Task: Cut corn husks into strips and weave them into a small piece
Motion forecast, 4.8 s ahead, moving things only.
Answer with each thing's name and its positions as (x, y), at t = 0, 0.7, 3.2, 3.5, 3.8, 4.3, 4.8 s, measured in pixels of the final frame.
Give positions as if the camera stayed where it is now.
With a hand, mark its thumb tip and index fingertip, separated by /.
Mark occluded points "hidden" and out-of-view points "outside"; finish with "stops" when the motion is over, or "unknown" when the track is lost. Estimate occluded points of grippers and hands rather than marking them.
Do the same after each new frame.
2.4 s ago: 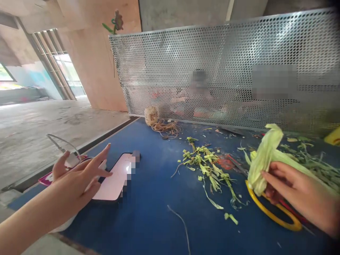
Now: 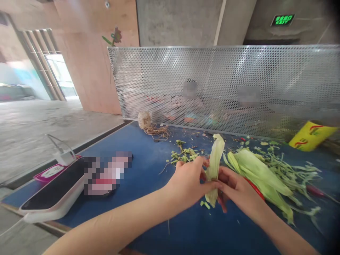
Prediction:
pale green corn husk: (215, 167) (201, 163) (225, 191) (227, 183) (207, 174) (193, 164) (190, 160)
narrow corn husk strip: hidden hidden (198, 186) (203, 186) (178, 195) stops
left hand: (221, 188)/(212, 172) (197, 166)/(193, 171) unknown
right hand: (209, 182)/(208, 177) (202, 171)/(198, 169) (221, 185)/(226, 188) (226, 185)/(230, 188) (212, 180)/(213, 180) (211, 174)/(212, 177) (218, 166)/(218, 167)

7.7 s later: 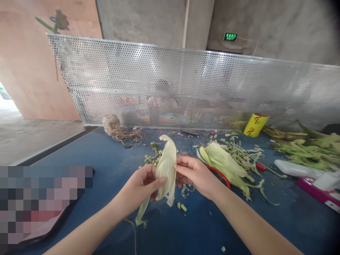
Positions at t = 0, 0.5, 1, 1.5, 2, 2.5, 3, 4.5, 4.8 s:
pale green corn husk: (167, 169) (170, 175) (169, 177) (163, 183) (167, 179) (177, 162) hidden (166, 154) (168, 152)
left hand: (169, 178)/(158, 182) (165, 181)/(163, 179) (152, 183)/(172, 172) (165, 187)/(171, 168) (161, 183)/(159, 165) (161, 176)/(158, 163) (242, 154)/(255, 126) (163, 170)/(159, 177) (166, 167)/(161, 170)
right hand: (172, 166)/(169, 167) (178, 160)/(174, 163) (174, 167)/(168, 160) (176, 171)/(169, 162) (182, 163)/(175, 160) (196, 149)/(189, 144) (194, 147)/(190, 150) (171, 171)/(171, 173) (171, 170)/(172, 171)

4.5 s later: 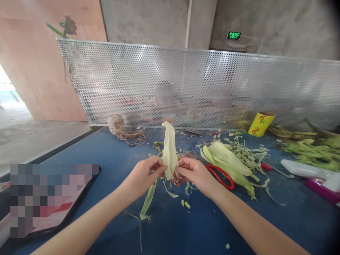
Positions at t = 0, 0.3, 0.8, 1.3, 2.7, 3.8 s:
pale green corn husk: (169, 151) (171, 149) (170, 151) (173, 156) (173, 152) (159, 153)
left hand: (166, 167)/(163, 173) (169, 163)/(165, 167) (173, 173)/(169, 172) (172, 172)/(169, 176) (176, 175)/(171, 173) (171, 165)/(171, 166)
right hand: (175, 168)/(175, 170) (175, 167)/(176, 168) (173, 170)/(173, 171) (172, 169)/(169, 174) (172, 175)/(169, 174) (178, 169)/(179, 173)

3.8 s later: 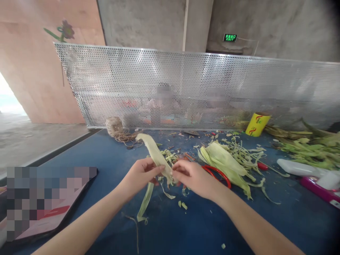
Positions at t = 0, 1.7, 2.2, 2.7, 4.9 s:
pale green corn husk: (156, 155) (167, 144) (171, 138) (173, 137) (169, 169)
scissors with yellow and red handles: (212, 174) (174, 188) (175, 180) hidden (208, 166)
left hand: (167, 167)/(168, 168) (145, 148)/(142, 153) (150, 152)/(148, 151) (151, 154)/(149, 153) (158, 166)/(157, 158)
right hand: (175, 171)/(176, 175) (173, 190)/(176, 193) (169, 184)/(177, 186) unknown

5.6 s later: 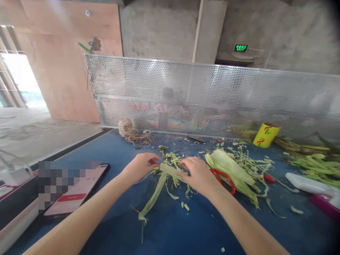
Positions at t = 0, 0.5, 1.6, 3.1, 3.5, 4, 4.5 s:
pale green corn husk: (171, 171) (172, 160) (174, 178) (175, 197) (174, 193) (211, 154) (218, 159)
narrow corn husk strip: hidden hidden hidden hidden hidden (178, 175) (158, 190)
left hand: (157, 165)/(161, 161) (152, 165)/(157, 165) (168, 162)/(170, 167) (174, 177)/(176, 181) (174, 178)/(173, 176) (163, 177)/(167, 178) (155, 164)/(154, 162)
right hand: (178, 171)/(181, 166) (180, 163)/(177, 164) (179, 169)/(182, 173) (177, 170)/(177, 180) (176, 173)/(178, 177) (219, 144)/(221, 148) (220, 144)/(220, 146)

